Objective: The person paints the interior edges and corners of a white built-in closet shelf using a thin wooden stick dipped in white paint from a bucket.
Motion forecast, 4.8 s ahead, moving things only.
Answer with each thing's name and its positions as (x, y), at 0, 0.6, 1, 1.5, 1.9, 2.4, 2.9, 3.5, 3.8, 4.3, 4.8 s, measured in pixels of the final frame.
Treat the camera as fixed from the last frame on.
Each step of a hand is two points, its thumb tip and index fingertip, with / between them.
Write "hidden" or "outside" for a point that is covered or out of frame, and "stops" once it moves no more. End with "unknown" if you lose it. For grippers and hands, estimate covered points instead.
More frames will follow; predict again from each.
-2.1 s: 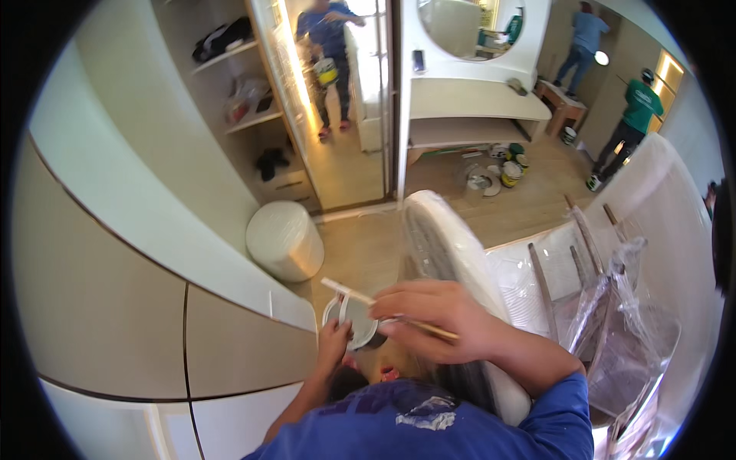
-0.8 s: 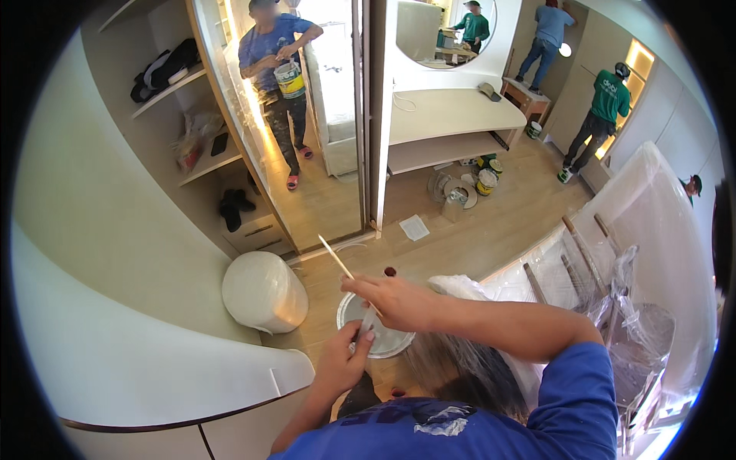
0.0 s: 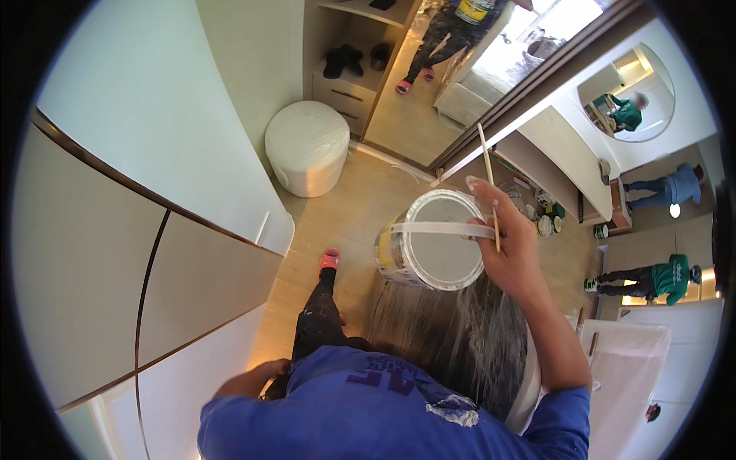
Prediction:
white paint bucket with yellow label: (432, 242) (419, 243) (420, 235) (430, 233) (428, 228) (437, 232) (449, 318) (353, 418) (349, 394) (370, 381) (341, 379)
thin wooden stick: (490, 187) (481, 207) (488, 216) (483, 215) (479, 216) (481, 186) (606, 250) (391, 380) (376, 354) (383, 334) (360, 335)
left hand: (300, 364)/(304, 370) (335, 237)/(333, 238) (338, 231)/(334, 232) (331, 227)/(327, 229) (301, 294)/(301, 302) (282, 297)/(280, 298) (221, 394)/(214, 391) unknown
right hand: (477, 225)/(475, 188) (478, 248)/(468, 215) (478, 251)/(474, 222) (477, 251)/(469, 220) (476, 251)/(467, 219) (479, 228)/(468, 195) (566, 296)/(585, 236) (407, 398)/(381, 383) (392, 372)/(363, 365) (403, 351)/(376, 344) (392, 355)/(353, 346)

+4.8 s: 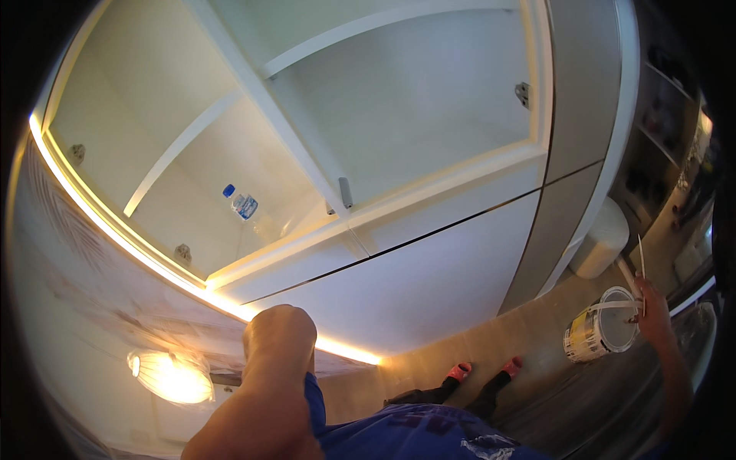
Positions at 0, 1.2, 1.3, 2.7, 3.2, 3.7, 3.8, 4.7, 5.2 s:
white paint bucket with yellow label: (601, 325) (606, 328) (606, 327) (608, 335) (601, 336) (602, 333) (604, 338) (598, 335) (588, 342)
thin wooden stick: (643, 275) (639, 269) (639, 268) (636, 267) (634, 270) (630, 269) (631, 277) (630, 277) (629, 283)
right hand: (643, 309)/(638, 279) (631, 319)/(634, 288) (633, 317)/(634, 288) (633, 316)/(632, 284) (629, 322)/(631, 285) (630, 320)/(628, 283) (630, 326)/(629, 285) (635, 319)/(625, 287) (635, 326)/(623, 290)

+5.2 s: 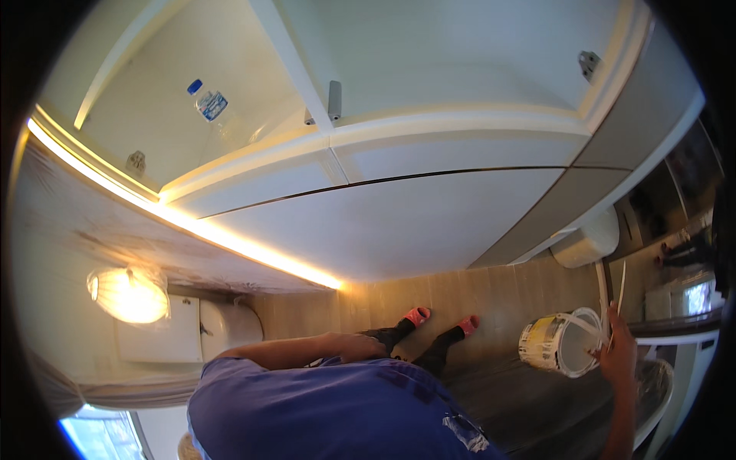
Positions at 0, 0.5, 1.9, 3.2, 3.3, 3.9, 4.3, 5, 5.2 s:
white paint bucket with yellow label: (561, 343) (563, 342) (555, 289) hidden hidden (557, 285) (556, 290) stops
thin wooden stick: (619, 302) (620, 312) (600, 262) hidden hidden (577, 262) (577, 267) stops
left hand: (372, 368)/(383, 361) (420, 358)/(421, 357) (477, 306)/(474, 302) outside (336, 6)/(312, 5) (299, 1)/outside (304, 5)/outside outside outside
right hand: (609, 348)/(612, 307) (607, 350)/(615, 308) (588, 291)/(596, 260) unknown

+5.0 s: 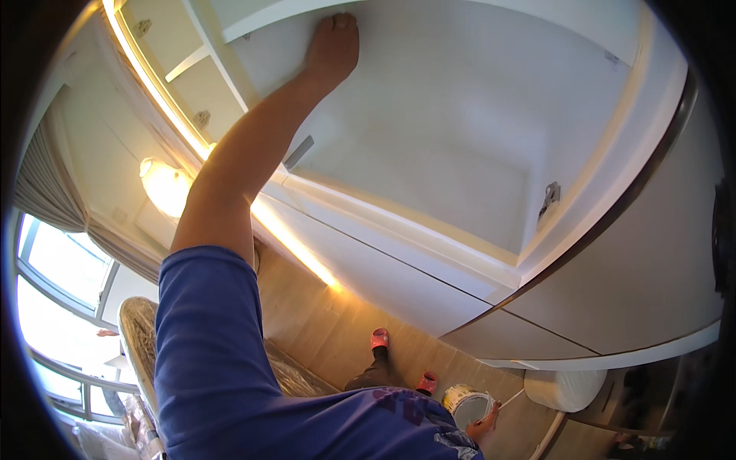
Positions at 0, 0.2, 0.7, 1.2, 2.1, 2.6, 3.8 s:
white paint bucket with yellow label: (469, 408) (468, 411) (468, 412) (466, 394) (363, 347) (248, 326) (237, 348)
thin wooden stick: (504, 404) (502, 404) (504, 404) (486, 378) (364, 367) (248, 304) (172, 274)
left hand: (344, 38)/(340, 26) (344, 34)/(342, 23) (357, 98)/(356, 92) (324, 138)/(311, 135) (300, 381)/(294, 369) (261, 339)/(237, 305) (225, 337)/(230, 358)
right hand: (481, 422)/(497, 402) (479, 425)/(495, 403) (481, 423)/(497, 402) (472, 401)/(479, 379) (356, 350)/(327, 335) (263, 309)/(221, 288) (174, 282)/(154, 282)

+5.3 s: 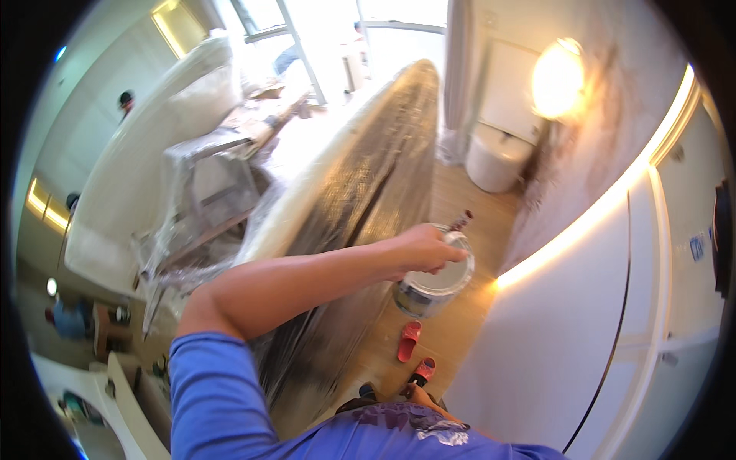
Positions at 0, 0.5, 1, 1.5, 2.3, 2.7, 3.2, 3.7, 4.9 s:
white paint bucket with yellow label: (434, 277) (436, 276) (444, 291) (422, 345) (440, 350) (439, 351) (439, 347) (434, 324) (440, 327)
thin wooden stick: hidden (488, 335) (523, 335) hidden hidden hidden hidden (480, 334) (521, 357)
left hand: (465, 254)/(442, 267) (480, 228)/(458, 250) (488, 257)/(470, 261) (498, 318)/(457, 318) (496, 323)/(463, 330) (496, 323)/(467, 330) (496, 318)/(468, 324) (491, 293)/(461, 305) (489, 299)/(451, 311)
right hand: (404, 405)/(410, 398) (497, 319)/(492, 318) (522, 335)/(516, 322) (455, 334)/(454, 334) (457, 323)/(465, 306) (453, 332)/(462, 309) (463, 328)/(470, 313) (487, 340)/(481, 331) (525, 358)/(525, 357)

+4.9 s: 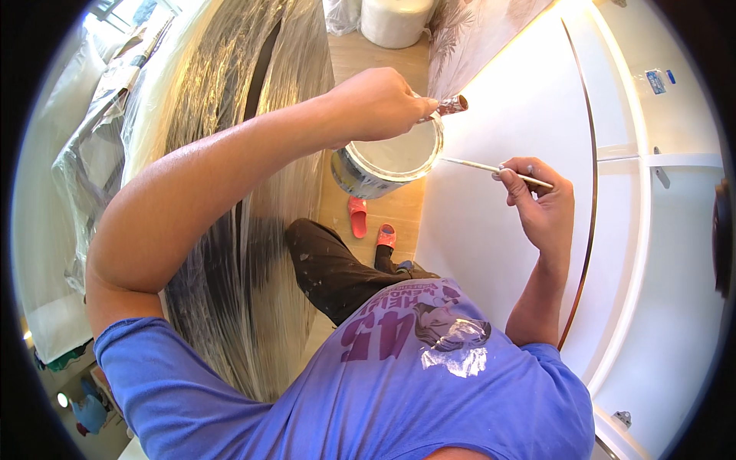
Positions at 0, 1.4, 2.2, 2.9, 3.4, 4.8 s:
white paint bucket with yellow label: (386, 154) (392, 142) (400, 120) (397, 102) (382, 110) (393, 106)
thin wooden stick: (498, 170) hidden (710, 264) hidden hidden hidden
left hand: (435, 105)/(393, 130) (394, 68)/(364, 94) (395, 39)/(360, 68) (389, 58)/(358, 79) (373, 67)/(354, 76) (381, 61)/(347, 84)

